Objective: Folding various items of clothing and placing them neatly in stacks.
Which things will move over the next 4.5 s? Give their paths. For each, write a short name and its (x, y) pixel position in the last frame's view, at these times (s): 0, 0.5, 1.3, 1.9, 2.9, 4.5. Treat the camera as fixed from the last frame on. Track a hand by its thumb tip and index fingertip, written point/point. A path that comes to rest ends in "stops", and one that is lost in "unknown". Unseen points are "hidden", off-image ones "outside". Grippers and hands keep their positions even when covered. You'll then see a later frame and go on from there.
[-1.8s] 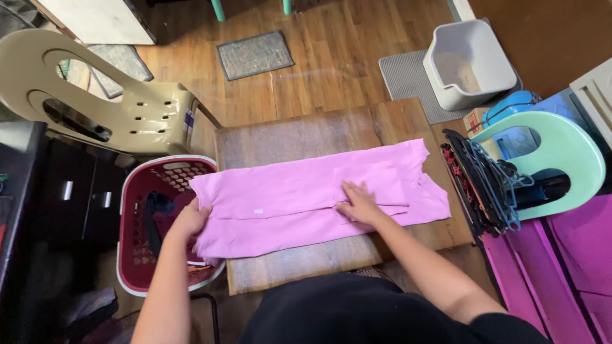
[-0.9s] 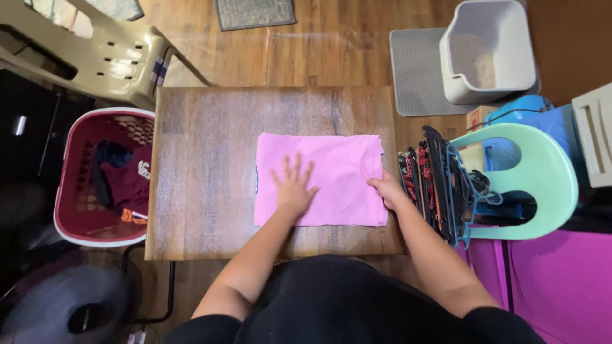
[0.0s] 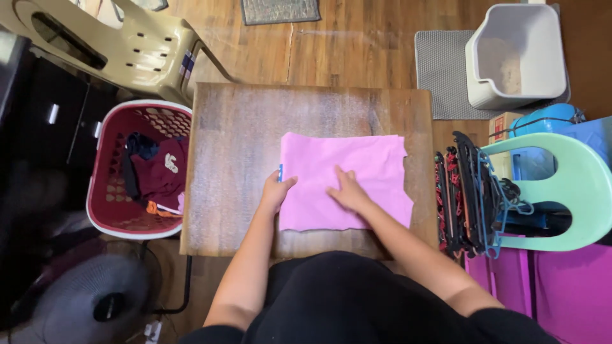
pink printed T-shirt: (342, 183) (359, 187) (346, 180) (353, 183) (374, 224) outside
left hand: (297, 179)/(294, 174) (366, 194)/(347, 158) (348, 209)/(349, 175) (358, 184)/(350, 162) (353, 208)/(356, 213) outside
right hand: (326, 190)/(338, 165) (355, 183)/(350, 176) (343, 205)/(348, 180) (359, 170)/(374, 158) (395, 250)/(385, 237) outside

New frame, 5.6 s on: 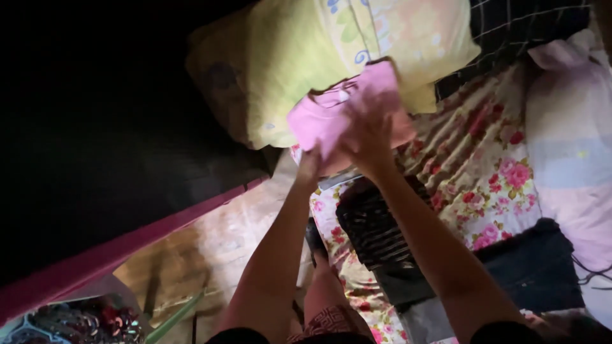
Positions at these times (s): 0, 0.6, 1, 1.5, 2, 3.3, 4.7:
pink printed T-shirt: (350, 117) (326, 122) (322, 152) hidden hidden hidden hidden
left hand: (317, 144)/(317, 145) (300, 174)/(286, 162) (225, 277)/(186, 277) outside outside outside unknown
right hand: (367, 129)/(386, 109) (308, 148)/(311, 117) (224, 254)/(220, 221) outside outside outside unknown

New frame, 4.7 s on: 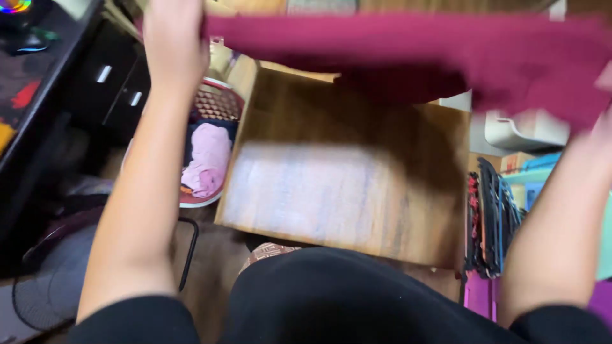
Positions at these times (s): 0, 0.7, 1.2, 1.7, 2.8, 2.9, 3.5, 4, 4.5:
maroon T-shirt: hidden (358, 136) (356, 134) (344, 130) (333, 149) (335, 156) (320, 165) (317, 157) (312, 150)

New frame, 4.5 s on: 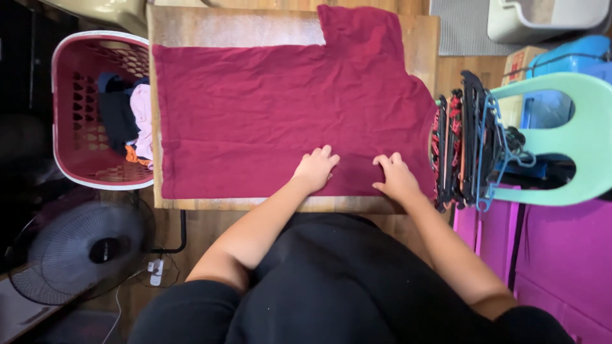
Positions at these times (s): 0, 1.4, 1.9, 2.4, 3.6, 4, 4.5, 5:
maroon T-shirt: (296, 122) (305, 143) (310, 166) (326, 167) (329, 151) (307, 148) (295, 148) (337, 146)
left hand: (331, 172)/(334, 158) (172, 137)/(176, 126) (239, 147)/(241, 132) (370, 156)/(379, 138) (210, 142)/(180, 145) (181, 148)/(165, 148) (199, 136)/(190, 101) (379, 160)/(388, 121)
right hand: (373, 186)/(376, 165) (420, 159)/(421, 150) (409, 170)/(425, 170) (436, 161)/(438, 147) (371, 181)/(381, 147) (348, 172)/(355, 137) (332, 164)/(340, 132) (386, 143)/(386, 129)

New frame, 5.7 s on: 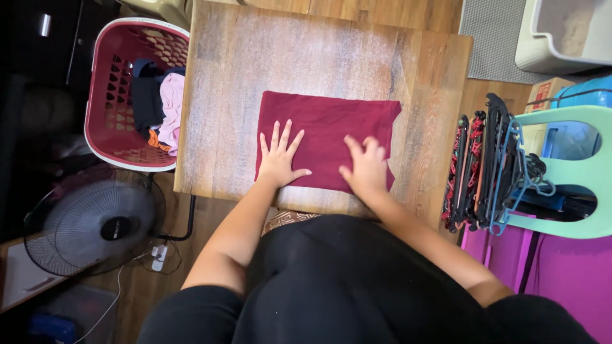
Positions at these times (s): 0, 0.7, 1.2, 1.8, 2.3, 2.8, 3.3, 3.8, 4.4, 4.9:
maroon T-shirt: (327, 141) (334, 152) (345, 155) (336, 153) (335, 146) (361, 137) (423, 177) (445, 312) outside outside
left hand: (311, 175)/(302, 130) (280, 157)/(279, 143) (355, 186)/(354, 157) (335, 171)/(334, 138) (322, 152)/(300, 128) (351, 178)/(349, 159) (393, 159)/(400, 155) (458, 293)/(468, 290) outside outside
right hand: (345, 170)/(351, 136) (320, 172)/(330, 139) (351, 153)/(359, 145) (340, 159)/(349, 132) (325, 169)/(344, 139) (390, 150)/(380, 139) (443, 226)/(446, 206) outside outside outside

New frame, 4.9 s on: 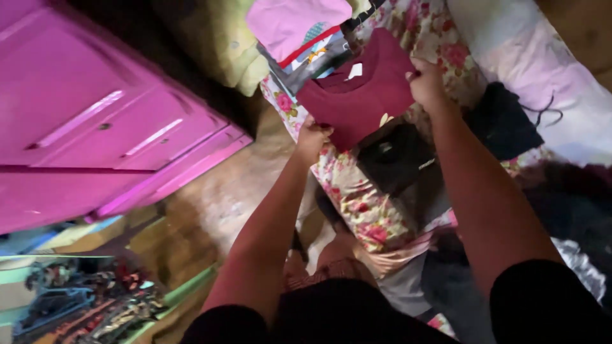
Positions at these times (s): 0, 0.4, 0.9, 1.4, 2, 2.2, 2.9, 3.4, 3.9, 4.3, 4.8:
maroon T-shirt: (359, 94) (348, 86) (343, 90) (339, 105) (339, 105) hidden hidden hidden hidden hidden hidden
left hand: (333, 127)/(327, 111) (322, 117)/(313, 103) (344, 126)/(338, 99) (304, 168)/(292, 138) outside outside outside outside outside outside outside
right hand: (409, 69)/(408, 54) (391, 67)/(398, 49) (343, 103)/(346, 76) (323, 121)/(320, 91) (164, 334)/(123, 330) outside outside outside outside outside outside

